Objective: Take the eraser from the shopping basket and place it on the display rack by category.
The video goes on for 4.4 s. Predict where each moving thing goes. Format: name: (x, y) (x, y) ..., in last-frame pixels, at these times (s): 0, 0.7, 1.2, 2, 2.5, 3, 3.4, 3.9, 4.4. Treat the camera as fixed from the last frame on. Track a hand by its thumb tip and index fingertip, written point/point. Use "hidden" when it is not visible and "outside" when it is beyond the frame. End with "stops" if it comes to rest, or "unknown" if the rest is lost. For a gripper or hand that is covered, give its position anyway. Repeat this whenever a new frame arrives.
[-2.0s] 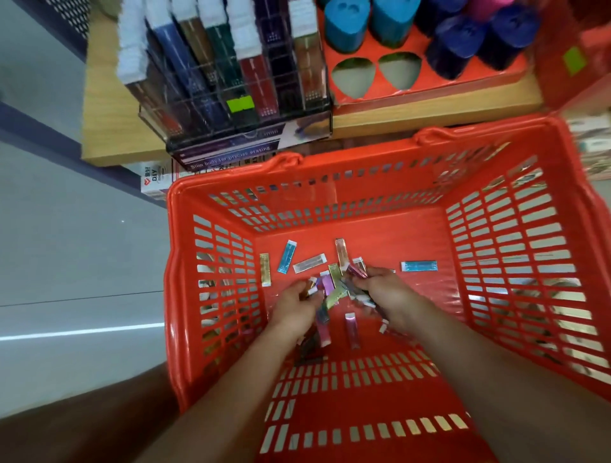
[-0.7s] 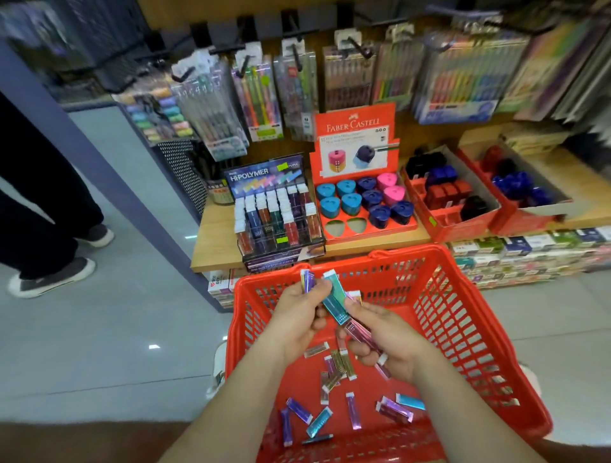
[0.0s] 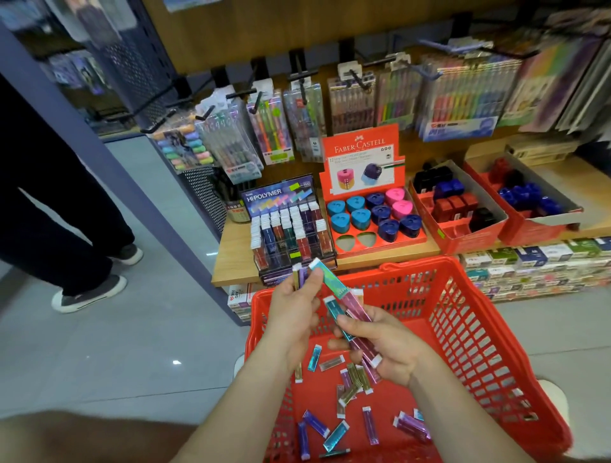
bunch of assorted erasers: (355, 320) (350, 294) (333, 290) (315, 268) (337, 266) (334, 261) (333, 261) (343, 267) (342, 269)
teal eraser: (332, 281) (334, 274) (316, 278) (290, 235) (285, 227) (289, 235) hidden hidden hidden
teal eraser: hidden (348, 287) (329, 287) (313, 262) (338, 263) (335, 258) (332, 263) (281, 219) (286, 229)
gold eraser: hidden hidden hidden (296, 269) (321, 265) (316, 264) (311, 274) (326, 266) (325, 265)
purple eraser: (302, 276) (304, 281) (306, 285) (319, 282) (327, 279) (323, 279) (321, 282) (331, 279) (332, 281)
left hand: (321, 270)/(327, 277) (297, 268)/(316, 276) (309, 292)/(306, 272) (281, 225)/(280, 222) (281, 220)/(279, 216) (288, 228)/(284, 220) (337, 254)/(327, 252) (276, 207)/(276, 205) (289, 218)/(285, 217)
right hand: (334, 325)/(329, 320) (326, 278)/(321, 277) (308, 278)/(311, 273) (294, 264)/(291, 257) (319, 264)/(314, 262) (313, 260)/(315, 259) (308, 265)/(312, 258) (323, 260)/(317, 259) (323, 261)/(321, 265)

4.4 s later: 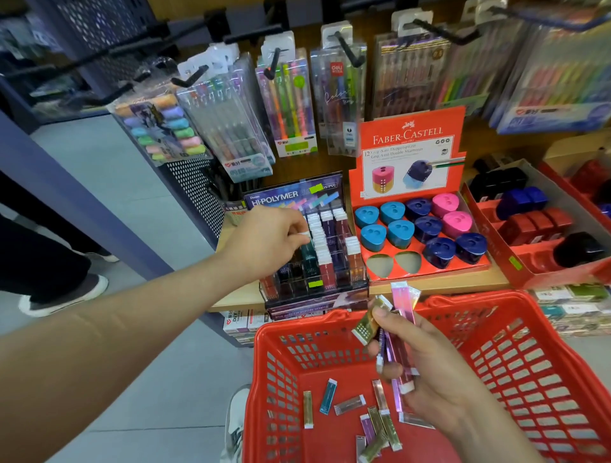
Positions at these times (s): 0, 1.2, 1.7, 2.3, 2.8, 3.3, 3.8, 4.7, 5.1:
bunch of assorted erasers: (398, 332) (403, 316) (415, 330) (384, 336) (391, 325) (406, 318) (415, 323) (404, 306) (385, 316)
gold eraser: (370, 321) (364, 312) (312, 242) (272, 237) (318, 225) (326, 215) (336, 250) (337, 254) (338, 255)
purple eraser: (382, 349) (385, 340) (378, 335) (369, 329) (381, 333) (391, 325) (395, 319) (353, 297) (335, 286)
left hand: (310, 234)/(304, 232) (340, 244)/(339, 251) (305, 226)/(305, 224) (271, 222)/(272, 219) (306, 209)/(309, 207) (316, 200)/(318, 198) (339, 235)/(339, 232) (354, 271)/(347, 284) (317, 278)/(328, 271)
right hand: (368, 316)/(363, 319) (357, 310)/(372, 307) (410, 316)/(380, 273) (372, 319)/(356, 298) (364, 312)/(352, 307) (379, 311)/(367, 311) (383, 316)/(378, 315) (362, 305)/(370, 305) (353, 308)/(345, 297)

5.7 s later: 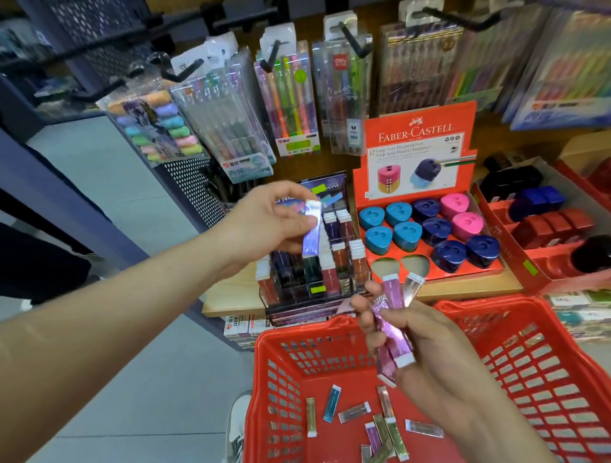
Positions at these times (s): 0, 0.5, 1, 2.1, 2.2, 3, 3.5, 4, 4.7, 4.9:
bunch of assorted erasers: (395, 323) (416, 294) (422, 298) (455, 284) (450, 285) (439, 286) (439, 286) (444, 283) (417, 283) (416, 287)
purple eraser: (311, 229) (332, 220) (335, 224) hidden hidden hidden hidden hidden hidden hidden
pink eraser: (393, 332) (411, 298) (415, 298) (409, 279) (402, 289) (346, 217) (348, 228) hidden hidden hidden
pink eraser: (393, 291) (410, 265) (421, 271) (455, 267) (450, 268) (440, 268) (437, 271) (442, 266) (412, 271) (414, 282)
copper eraser: hidden hidden hidden hidden hidden (424, 285) (424, 285) (423, 283) (389, 279) (394, 269)
copper eraser: (411, 289) (427, 263) (435, 269) (474, 259) (468, 259) (458, 267) (458, 266) (460, 259) (430, 268) (433, 269)
pink eraser: hidden (427, 349) (441, 363) (451, 340) (446, 341) (447, 352) (455, 353) (453, 348) (434, 354) (441, 364)
left hand: (315, 221)/(319, 205) (330, 204)/(327, 202) (338, 205)/(335, 203) (390, 296)/(383, 287) (401, 298)/(389, 293) (340, 201)/(337, 201) (350, 214)/(345, 212) (421, 251)/(412, 257) (394, 294)/(398, 258) (393, 283)/(401, 257)
right hand: (377, 318)/(356, 289) (395, 282)/(374, 272) (409, 281)/(383, 281) (415, 277)/(412, 268) (406, 275)/(400, 265) (426, 274)/(401, 271) (421, 279)/(407, 281) (423, 265)/(402, 270) (395, 274)/(378, 282) (390, 281)/(381, 303)

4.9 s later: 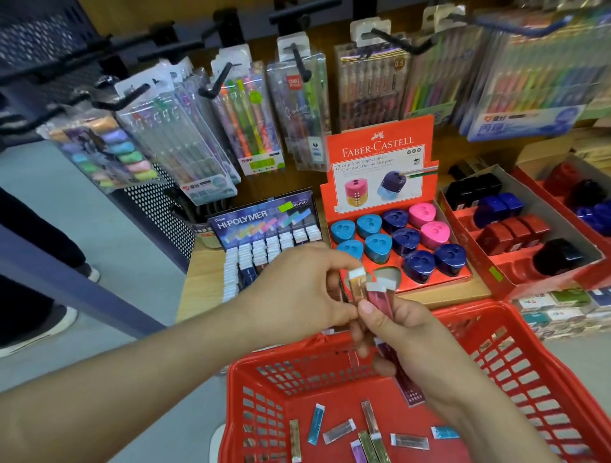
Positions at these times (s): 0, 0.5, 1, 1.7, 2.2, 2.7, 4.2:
bunch of assorted erasers: (382, 305) (374, 344) (407, 315) (418, 309) (406, 315) (392, 333) (361, 345)
pink eraser: (379, 300) (366, 318) (310, 235) (317, 245) hidden hidden hidden
copper eraser: (359, 288) (336, 330) (382, 297) (386, 285) (369, 272) (284, 252) hidden
copper eraser: (398, 285) (404, 287) (410, 288) (425, 286) (405, 291) (377, 310) (330, 302)
pink eraser: (409, 386) (420, 403) (431, 382) (432, 377) (420, 377) (417, 392) (389, 403)
left hand: (359, 303)/(365, 275) (364, 308)/(377, 279) (302, 223)/(305, 215) (321, 237)/(316, 232) (358, 256)/(357, 250) (276, 235)/(277, 228) (293, 258)/(291, 268)
right hand: (356, 301)/(348, 324) (340, 330)/(349, 348) (382, 306)/(365, 319) (388, 295)/(385, 309) (380, 288)/(363, 296) (376, 300)/(355, 313) (338, 325)/(340, 339)

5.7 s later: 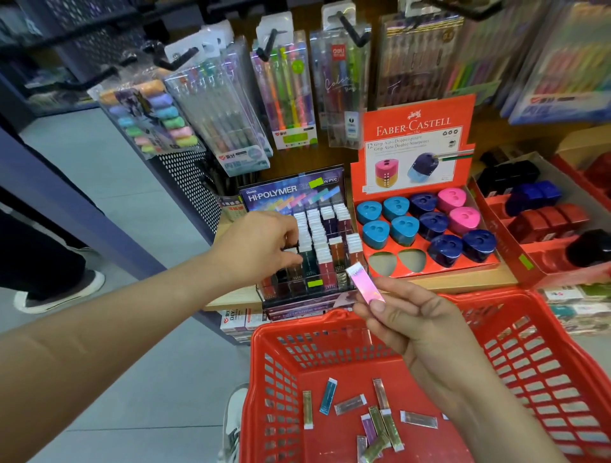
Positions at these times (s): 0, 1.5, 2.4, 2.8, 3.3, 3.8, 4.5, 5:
pink eraser: (366, 285) (338, 212) (348, 228) hidden hidden hidden hidden hidden
bunch of pink and mixed erasers: hidden hidden hidden hidden outside outside (420, 457) (426, 410)
bunch of gold erasers: (382, 434) (382, 434) (382, 434) (382, 434) (382, 434) (391, 416) (390, 404) (384, 372)
left hand: (304, 255)/(289, 245) (333, 195)/(331, 194) (352, 221)/(344, 216) (360, 188)/(361, 197) (365, 451)/(353, 447) (410, 437)/(375, 402) (391, 416)/(386, 401) (395, 395)/(392, 383)
right hand: (373, 307)/(368, 281) (371, 302)/(370, 268) (371, 298)/(369, 268) (430, 320)/(417, 314) outside outside/(435, 442) outside/(422, 455) (409, 391)/(403, 399)

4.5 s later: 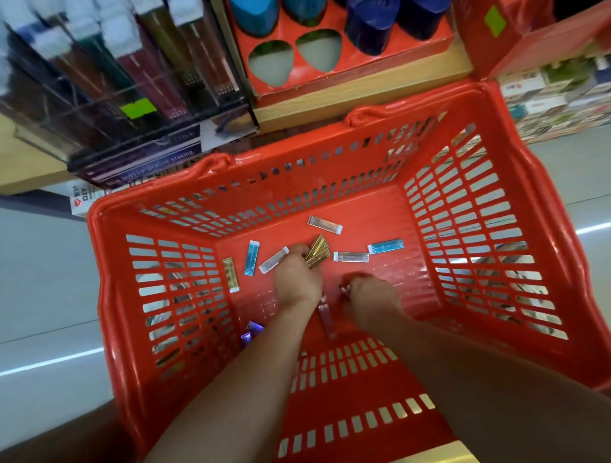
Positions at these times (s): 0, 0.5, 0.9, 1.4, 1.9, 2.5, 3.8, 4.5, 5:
bunch of pink and mixed erasers: (346, 290) (345, 256) (345, 273) (353, 312) (332, 328) (166, 240) (311, 118) (328, 69) (328, 78)
bunch of gold erasers: (317, 252) (303, 225) (296, 197) (307, 252) (309, 226) hidden hidden hidden hidden
gold eraser: hidden hidden hidden hidden (307, 232) (54, 180) (152, 17) hidden hidden
gold eraser: hidden hidden hidden hidden hidden hidden (281, 90) outside outside
left hand: (317, 263)/(312, 251) (314, 246)/(310, 234) (300, 232)/(296, 205) (304, 299)/(310, 280) unknown
right hand: (347, 296)/(348, 287) (329, 239)/(322, 249) (314, 274)/(291, 249) (274, 240)/(286, 252) (278, 183)/(256, 195) (72, 218)/(100, 192) (271, 65)/(259, 80) (267, 8)/(268, 20) (290, 38)/(264, 25)

